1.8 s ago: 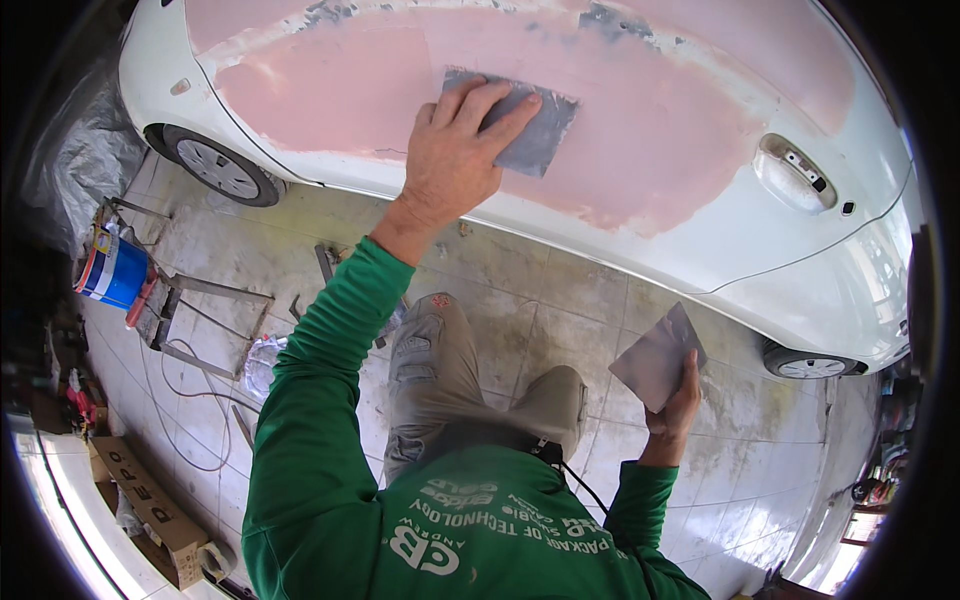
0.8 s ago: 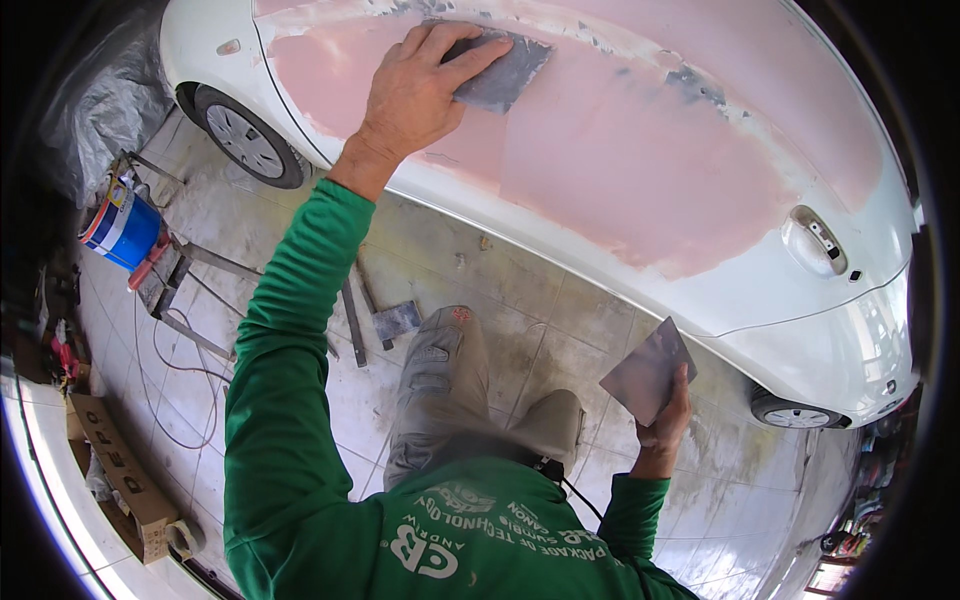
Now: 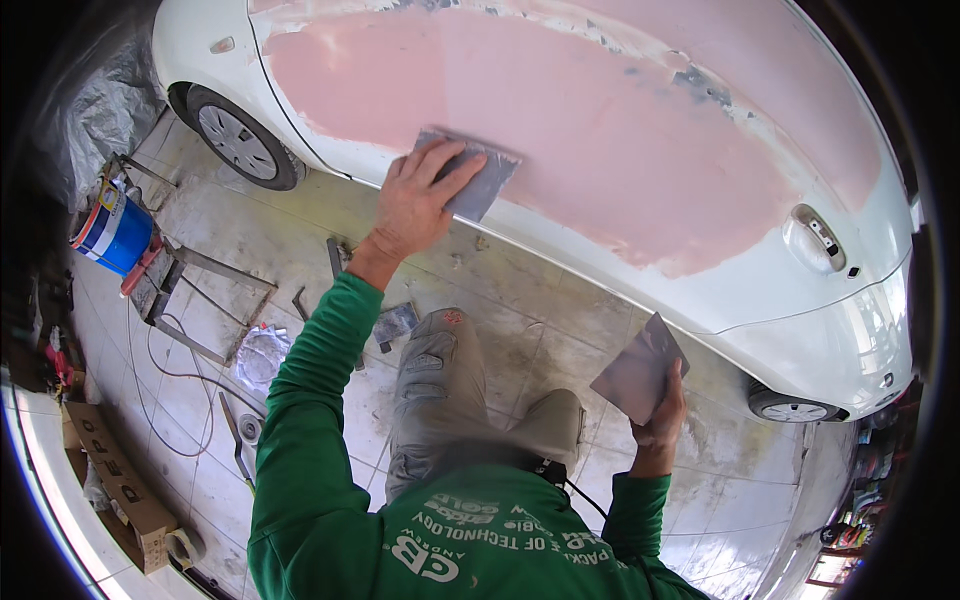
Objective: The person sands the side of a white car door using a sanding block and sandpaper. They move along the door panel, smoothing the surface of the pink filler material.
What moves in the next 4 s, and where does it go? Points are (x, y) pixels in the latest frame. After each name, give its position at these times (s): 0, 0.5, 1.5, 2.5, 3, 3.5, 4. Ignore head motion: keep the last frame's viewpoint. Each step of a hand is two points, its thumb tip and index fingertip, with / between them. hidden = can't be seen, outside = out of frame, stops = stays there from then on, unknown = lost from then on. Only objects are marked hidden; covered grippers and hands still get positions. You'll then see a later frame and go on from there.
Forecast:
grey metal filler spreader: (463, 172) (481, 131) (558, 398) (560, 338) (423, 165) (405, 81) (429, 123)
dark metal filler spreader plate: (641, 371) (641, 371) (643, 352) (607, 300) (674, 287) (659, 362) (658, 368)
left hand: (446, 192)/(485, 160) (455, 152)/(506, 115) (534, 383)/(583, 378) (531, 365)/(586, 332) (414, 191)/(456, 154) (389, 99)/(423, 51) (415, 142)/(444, 111)
right hand: (680, 362)/(655, 346) (677, 363)/(652, 348) (664, 347)/(647, 325) (625, 307)/(603, 281) (699, 292)/(690, 267) (684, 359)/(670, 342) (679, 364)/(666, 349)

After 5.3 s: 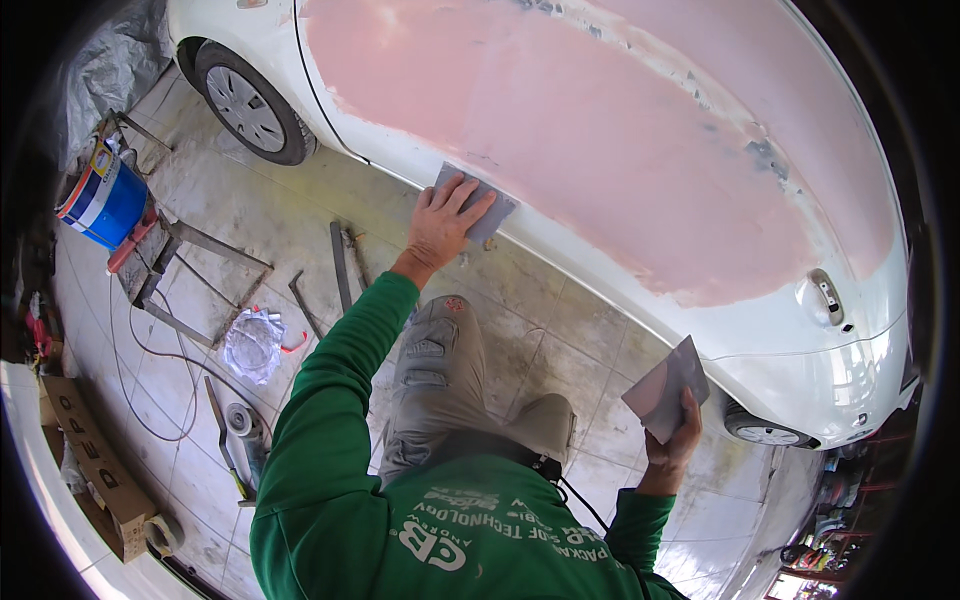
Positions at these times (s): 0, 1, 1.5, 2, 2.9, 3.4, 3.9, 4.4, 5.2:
grey metal filler spreader: (473, 202) (446, 146) (445, 55) (457, 171) (479, 269) (427, 8) (455, 17) (459, 175) (462, 134)
dark metal filler spreader plate: (666, 390) (650, 370) (650, 367) (647, 371) (545, 267) (641, 356) (645, 389) (651, 399) (660, 406)
left hand: (462, 219)/(492, 193) (436, 165)/(463, 142) (413, 81)/(459, 38) (448, 184)/(477, 159) (463, 296)/(505, 273) (396, 42)/outside (433, 46)/(485, 3) (450, 192)/(477, 168) (454, 136)/(454, 133)
right hand: (690, 389)/(677, 372) (671, 368)/(658, 351) (682, 365)/(665, 341) (679, 368)/(660, 347) (563, 263)/(557, 249) (674, 349)/(656, 343) (673, 384)/(657, 380) (680, 393)/(664, 390) (691, 403)/(674, 390)

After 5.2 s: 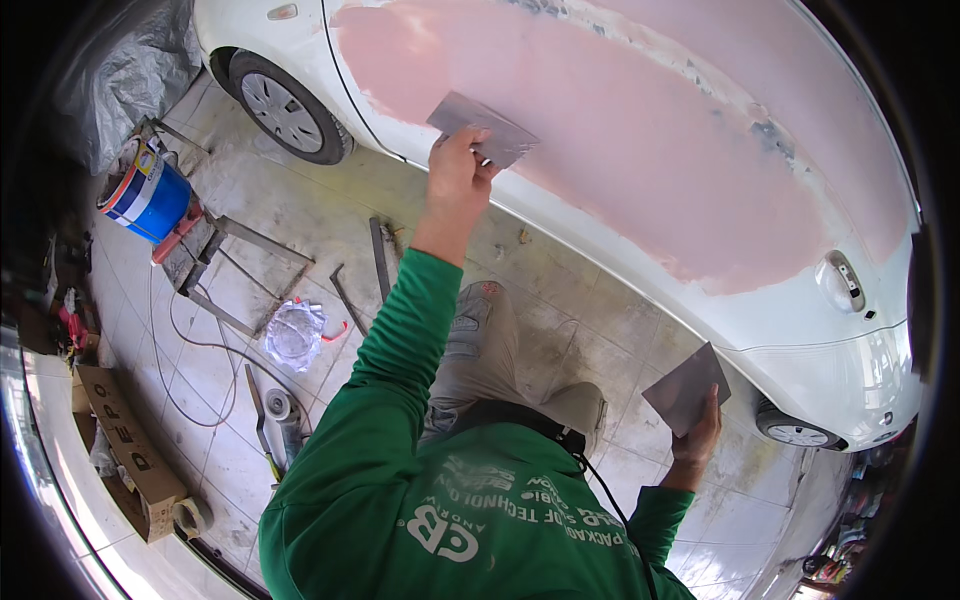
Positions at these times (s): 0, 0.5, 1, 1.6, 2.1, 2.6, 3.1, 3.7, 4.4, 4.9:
grey metal filler spreader: (483, 129) (495, 148) (503, 281) (470, 244) (385, 57) (439, 79) (410, 70) (457, 148) (450, 123) (390, 66)
dark metal filler spreader plate: (687, 390) (671, 377) (552, 251) (531, 233) (646, 307) (671, 373) (654, 346) (662, 370) stops
left hand: (475, 131)/(476, 128) (503, 144)/(501, 139) (486, 300)/(508, 252) (462, 269)/(497, 239) (375, 75)/(383, 34) (427, 105)/(450, 62) (397, 96)/(416, 53) (453, 168)/(475, 138) (447, 148)/(453, 105) (398, 76)/(401, 79)
right hand: (716, 387)/(700, 375) (701, 369)/(681, 357) (563, 250)/(541, 233) (534, 231)/(544, 217) (682, 296)/(662, 296) (703, 361)/(683, 358) (690, 334)/(670, 330) (694, 360)/(674, 356) stops

